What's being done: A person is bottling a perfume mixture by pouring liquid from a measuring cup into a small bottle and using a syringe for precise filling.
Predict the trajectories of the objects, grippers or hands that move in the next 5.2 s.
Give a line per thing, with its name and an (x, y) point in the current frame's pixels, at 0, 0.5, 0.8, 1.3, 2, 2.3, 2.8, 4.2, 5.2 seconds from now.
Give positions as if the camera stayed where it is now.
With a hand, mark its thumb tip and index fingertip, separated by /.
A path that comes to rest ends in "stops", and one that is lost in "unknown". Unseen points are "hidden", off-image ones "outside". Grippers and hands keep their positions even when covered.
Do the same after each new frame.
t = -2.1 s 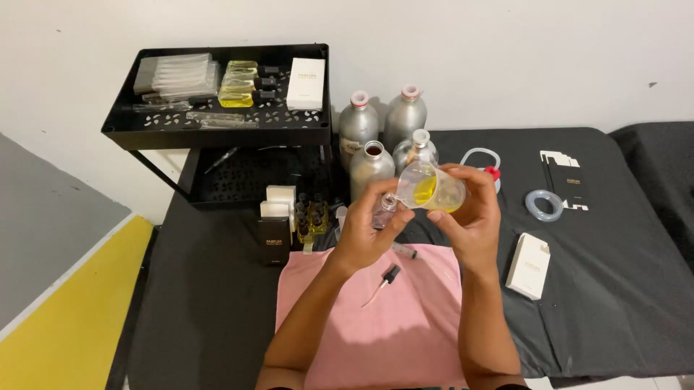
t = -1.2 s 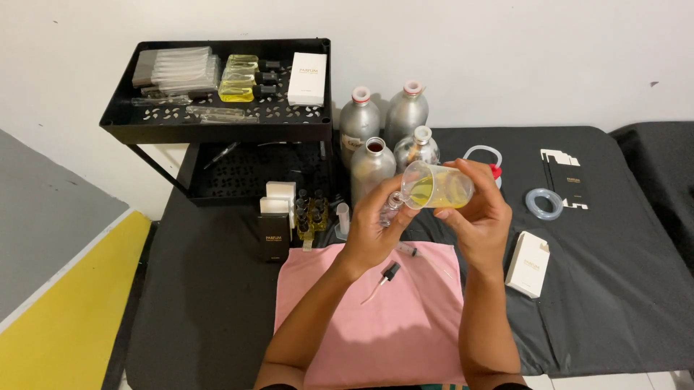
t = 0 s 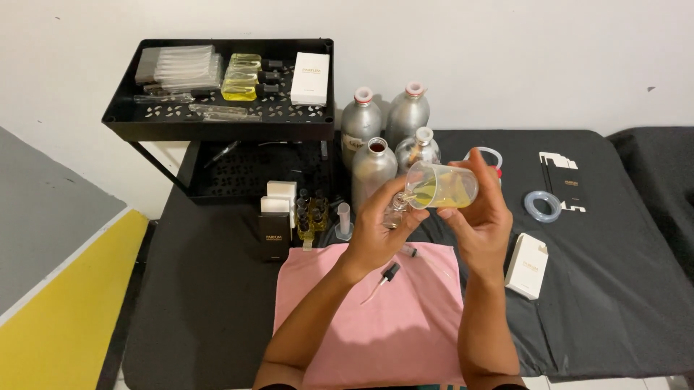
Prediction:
clear plastic measuring cup: (441, 186) (444, 188) (444, 186) (444, 186) (445, 186) (445, 187) (446, 187) (455, 188) (468, 185)
small glass perfume bottle: (395, 211) (396, 213) (396, 213) (396, 214) (401, 215) (401, 216) (401, 217) (406, 219) (414, 219)
left hand: (427, 211)/(418, 176) (427, 211)/(419, 178) (428, 211)/(418, 178) (431, 213)/(421, 178) (439, 219)/(422, 177) (440, 220)/(423, 173) (440, 223)/(424, 178) (440, 225)/(425, 186) (443, 226)/(432, 189)
right hand: (439, 204)/(477, 151) (441, 204)/(483, 172) (442, 204)/(483, 172) (442, 204)/(482, 170) (443, 204)/(480, 167) (444, 206)/(481, 167) (448, 207)/(484, 168) (457, 205)/(496, 166) (467, 203)/(509, 161)

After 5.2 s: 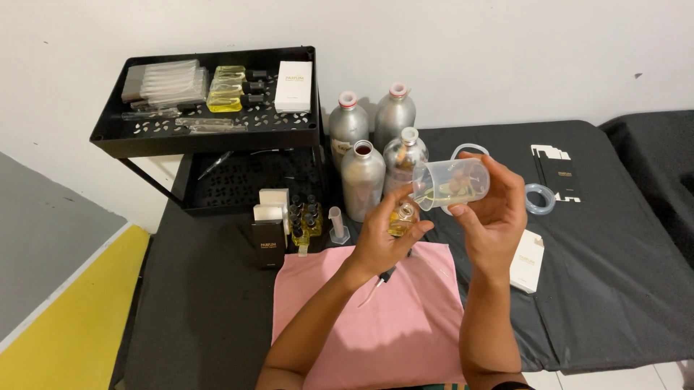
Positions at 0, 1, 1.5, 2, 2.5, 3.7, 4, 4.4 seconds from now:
clear plastic measuring cup: (451, 183) (468, 180) (477, 180) (490, 180) (496, 179) stops
small glass perfume bottle: (401, 220) (411, 222) (417, 226) (424, 228) (427, 230) stops
left hand: (430, 225)/(417, 189) (438, 225)/(427, 195) (445, 231)/(437, 202) (449, 235)/(442, 205) (453, 237)/(448, 207) stops
right hand: (451, 201)/(489, 157) (467, 197)/(508, 155) (478, 197)/(519, 153) (489, 199)/(533, 155) (496, 200)/(542, 156) stops

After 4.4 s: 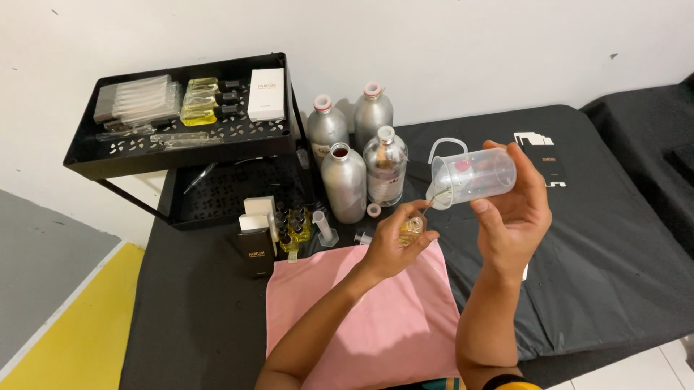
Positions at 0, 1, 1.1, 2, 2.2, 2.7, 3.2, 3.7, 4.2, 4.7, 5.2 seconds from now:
clear plastic measuring cup: (473, 177) (470, 180) (468, 180) (417, 199) (419, 196) (426, 201) (411, 221) stops
small glass perfume bottle: (410, 230) (410, 233) (409, 232) (376, 226) (363, 219) (344, 210) (358, 226) (348, 250) (343, 249) stops
black spray pump with dip tube: (372, 280) (372, 280) (372, 280) (372, 280) (372, 280) (372, 280) (372, 280) (372, 280) (373, 283) (378, 241) (356, 244)
left hand: (435, 234)/(428, 206) (436, 237)/(429, 207) (435, 236)/(428, 206) (400, 231)/(390, 192) (377, 232)/(372, 195) (358, 222)/(350, 184) (370, 235)/(363, 210) (354, 260)/(352, 241) stops
right hand: (474, 196)/(516, 147) (467, 198)/(510, 150) (466, 198)/(507, 150) (419, 218)/(452, 163) (412, 221)/(440, 167) (414, 225)/(437, 177) (403, 234)/(423, 204) (416, 235)/(424, 214) (374, 287)/(372, 279) (378, 248)/(376, 232) (362, 251)/(353, 227)

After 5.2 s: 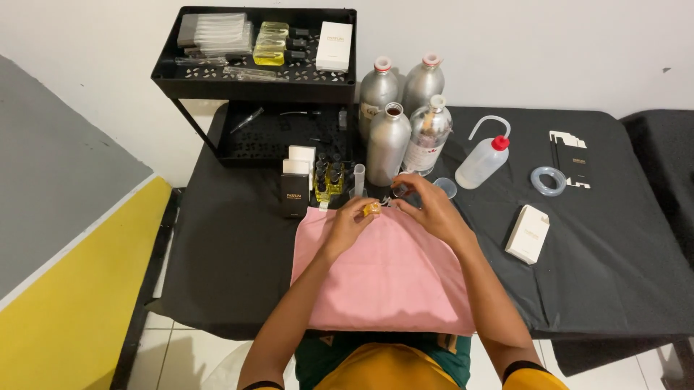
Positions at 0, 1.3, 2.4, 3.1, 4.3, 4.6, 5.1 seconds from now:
black spray pump with dip tube: (397, 194) (386, 195) (380, 201) stops
right hand: (397, 205)/(394, 180) (386, 203)/(386, 188) (376, 209)/(379, 193) (379, 207)/(377, 194) (378, 209)/(378, 195) (378, 208)/(378, 196) (383, 205)/(379, 196)

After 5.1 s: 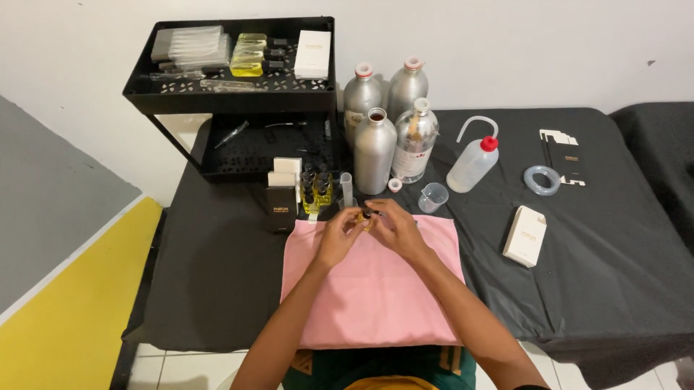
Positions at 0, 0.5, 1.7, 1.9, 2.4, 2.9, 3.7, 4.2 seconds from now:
small glass perfume bottle: (363, 220) (364, 220) (369, 220) (369, 221) (363, 221) (357, 224) (321, 203) (322, 210)
black spray pump with dip tube: (368, 212) (368, 209) (375, 209) (370, 208) (370, 213) (363, 216) (321, 196) (322, 201)
left hand: (368, 224)/(363, 209) (369, 227)/(365, 207) (370, 229)/(369, 208) (368, 229)/(366, 208) (365, 230)/(365, 211) (312, 197)/(300, 196) (305, 198)/(298, 200) (301, 201)/(299, 193)
right hand: (373, 214)/(368, 205) (371, 216)/(370, 201) (371, 217)/(378, 200) (372, 217)/(374, 202) (366, 221)/(368, 203) (361, 223)/(362, 207) (319, 202)/(316, 192) (331, 215)/(325, 202)

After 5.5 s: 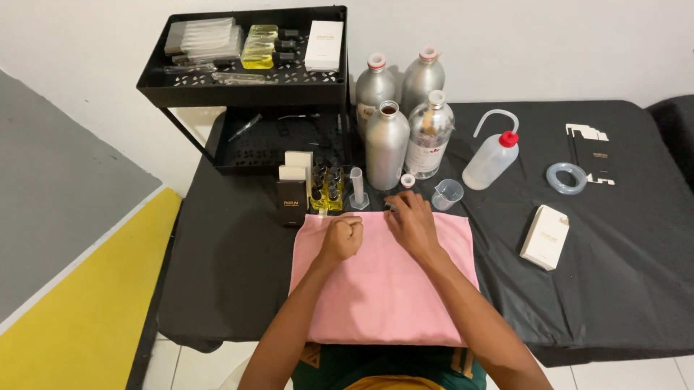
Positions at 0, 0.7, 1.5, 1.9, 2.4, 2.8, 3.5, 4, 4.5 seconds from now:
left hand: (358, 222)/(352, 238) (365, 231)/(353, 246) (302, 127)/(295, 136) (320, 146)/(321, 138) (314, 139)/(312, 138) (315, 127)/(307, 120) (257, 158)/(251, 153) (254, 164)/(241, 158) (238, 156)/(234, 153)

